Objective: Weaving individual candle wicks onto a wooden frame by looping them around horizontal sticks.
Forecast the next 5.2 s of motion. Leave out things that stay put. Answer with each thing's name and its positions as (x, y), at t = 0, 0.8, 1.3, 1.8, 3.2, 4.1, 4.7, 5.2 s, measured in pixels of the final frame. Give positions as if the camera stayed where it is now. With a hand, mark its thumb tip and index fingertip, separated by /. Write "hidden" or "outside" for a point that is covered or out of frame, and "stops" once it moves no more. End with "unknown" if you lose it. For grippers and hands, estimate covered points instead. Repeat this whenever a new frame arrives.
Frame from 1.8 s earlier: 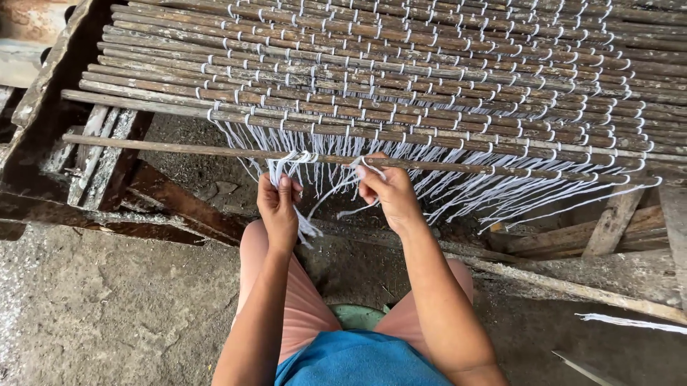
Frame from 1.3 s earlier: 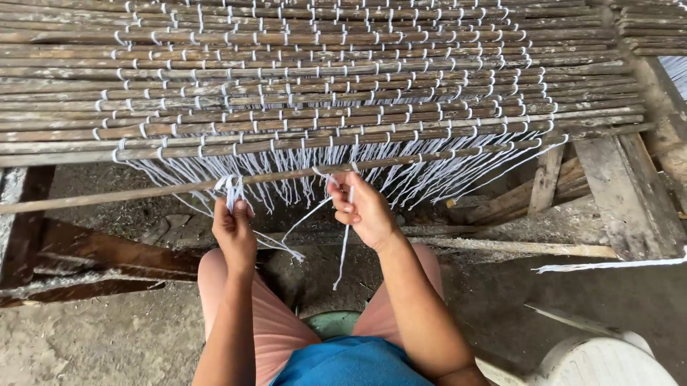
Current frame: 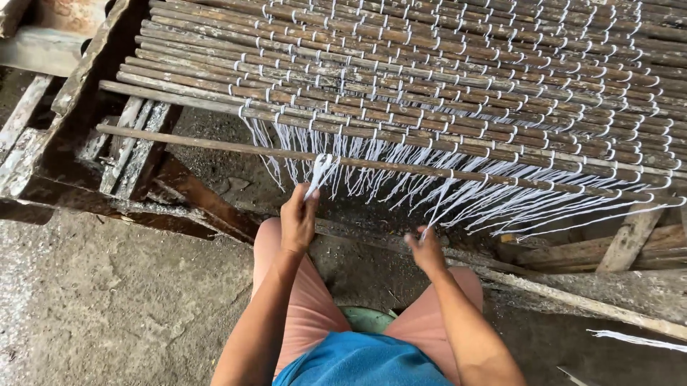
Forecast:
bundle of white wicks: (320, 174) (316, 177) (314, 178) (308, 176) (301, 174) (307, 173) (287, 175) (288, 176)
left hand: (316, 194)/(320, 194) (314, 193)/(324, 191) (318, 191)/(323, 186) (306, 183)/(317, 183) (305, 179)/(314, 181) (300, 185)/(310, 184) (283, 183)/(292, 183) (281, 186)/(289, 187)
right hand: (404, 234)/(418, 229) (322, 185)/(324, 175) (324, 176)/(336, 167) (329, 176)/(329, 174) (403, 182)/(373, 192) (312, 190)/(314, 177) (291, 184)/(293, 166) (313, 172)/(313, 174)

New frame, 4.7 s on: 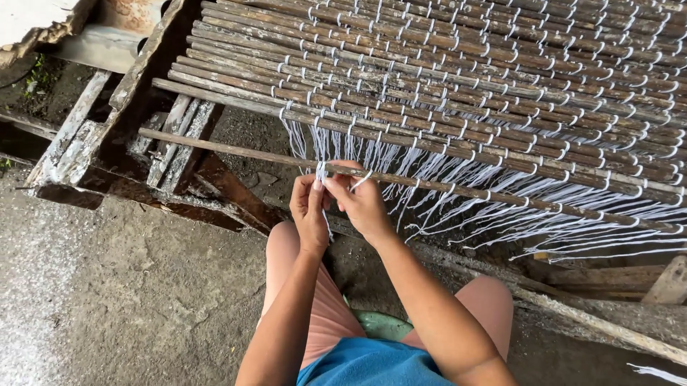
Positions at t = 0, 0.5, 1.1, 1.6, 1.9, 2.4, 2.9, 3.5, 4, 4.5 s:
bundle of white wicks: (321, 174) (321, 175) (314, 169) (301, 161) (303, 163) (306, 167) (284, 156) (284, 165) (265, 159) (256, 162)
left hand: (317, 182)/(325, 181) (314, 184)/(322, 186) (297, 171)/(305, 171) (302, 167)/(309, 173) (305, 169)/(312, 175) (301, 178)/(303, 174) (271, 162)/(275, 162) (276, 175)/(276, 174) (252, 165)/(254, 164) (256, 171)/(259, 171)
right hand: (324, 183)/(327, 165) (346, 172)/(347, 174) (346, 174)/(350, 177) (376, 175)/(351, 184) (368, 182)/(343, 201) (343, 277)/(346, 287) (329, 184)/(316, 178) (336, 269)/(349, 279) (293, 182)/(282, 183) (300, 191)/(286, 191)

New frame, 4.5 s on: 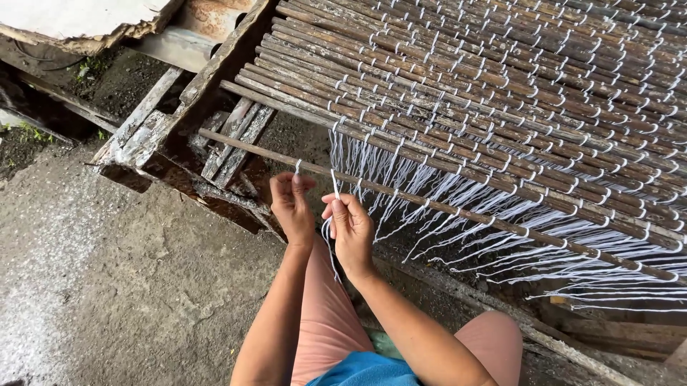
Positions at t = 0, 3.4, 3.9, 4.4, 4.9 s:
wooden stick: hidden hidden (455, 200) (418, 200) (416, 196)
bundle of white wicks: hidden (598, 134) (453, 228) (427, 208) (426, 204)
left hand: (296, 177)/(298, 178) (488, 98)/(493, 60) (458, 198)/(474, 213) (430, 214)/(424, 214) (426, 211)/(425, 206)
right hand: (336, 201)/(323, 199) outside (634, 281)/(628, 259) (587, 250)/(596, 242) (592, 255)/(622, 244)

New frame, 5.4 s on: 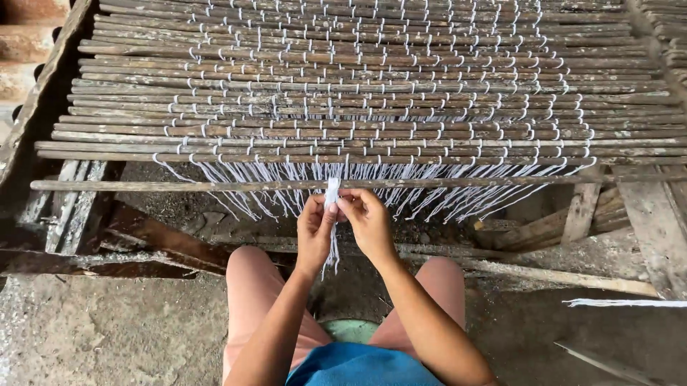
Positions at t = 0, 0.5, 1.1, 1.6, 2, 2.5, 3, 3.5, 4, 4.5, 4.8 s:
bundle of white wicks: (332, 195) (331, 197) (326, 196) (310, 195) (308, 199) (270, 202) (268, 200) (303, 200) stops
left hand: (334, 205)/(338, 202) (328, 204)/(333, 201) (322, 202)/(324, 199) (309, 204)/(313, 206) (305, 208)/(310, 208) (275, 209)/(276, 215) (274, 209)/(276, 218) (306, 207)/(313, 207) (297, 212)/(308, 211) stops
right hand: (339, 202)/(338, 191) (359, 193)/(353, 191) (380, 196)/(373, 195) (378, 203)/(373, 205) (346, 201)/(334, 206) (525, 198)/(512, 204) (561, 201)/(530, 209) (353, 251)/(354, 255) (330, 202)/(328, 200) (316, 213)/(316, 206) (339, 203)/(335, 199)

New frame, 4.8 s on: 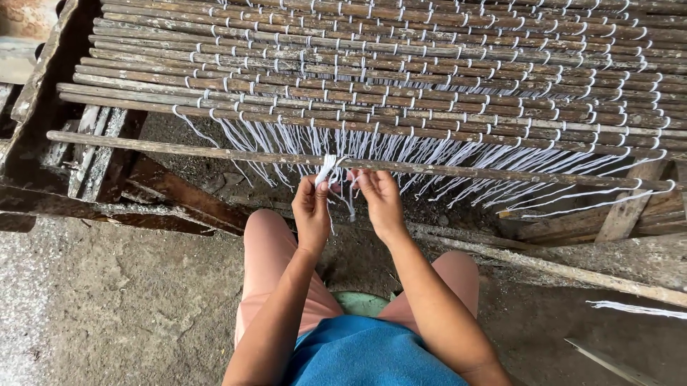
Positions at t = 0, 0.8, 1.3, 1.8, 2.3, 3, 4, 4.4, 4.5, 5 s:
bundle of white wicks: (325, 172) (317, 172) (293, 171) (294, 172) (319, 171) (317, 169) (313, 170) (310, 170) (301, 172) (292, 172)
left hand: (323, 182)/(331, 185) (322, 187)/(327, 187) (306, 176)/(314, 182) (309, 179)/(316, 184) (312, 182)/(324, 180) (302, 177)/(313, 175) (304, 181)/(315, 179) (311, 182)/(313, 179) (303, 184)/(304, 182) (296, 181)/(301, 191)
right hand: (362, 176)/(359, 171) (364, 177)/(354, 176) (544, 193)/(538, 197) (521, 200)/(498, 214) (363, 243)/(369, 247) (354, 173)/(353, 171) (360, 187)/(360, 183) (372, 185)/(362, 179) (389, 184)/(373, 191) (501, 188)/(480, 193)

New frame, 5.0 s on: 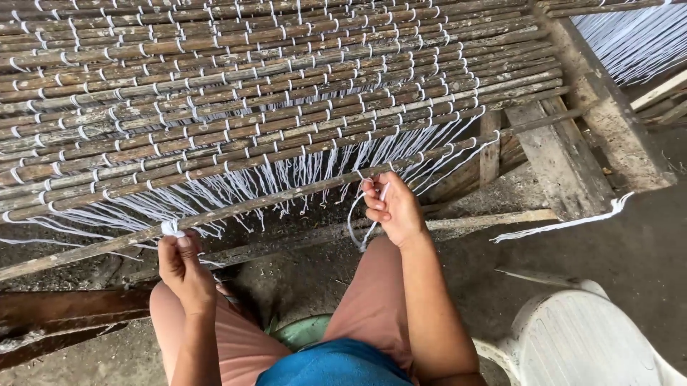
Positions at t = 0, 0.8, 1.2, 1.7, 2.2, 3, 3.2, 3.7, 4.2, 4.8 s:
bundle of white wicks: (172, 229) (199, 219) (199, 219) (191, 218) (178, 219) (181, 221) (176, 223) (171, 227) (177, 227) (184, 228)
left hand: (181, 237)/(191, 246) (197, 234)/(216, 229) (195, 235)/(209, 229) (190, 232)/(201, 230) (179, 233)/(192, 227) (182, 233)/(196, 233) (179, 232)/(193, 234) (175, 234)/(188, 236) (183, 231)/(195, 230) (176, 241)/(188, 235)
right hand: (382, 171)/(367, 182) (342, 210)/(338, 222) (281, 273)/(286, 279) (203, 222)/(199, 220) (209, 230)/(211, 221) (210, 215)/(213, 232) (242, 207)/(237, 223) (324, 185)/(312, 201) (297, 235)/(296, 250) (311, 285)/(326, 286)

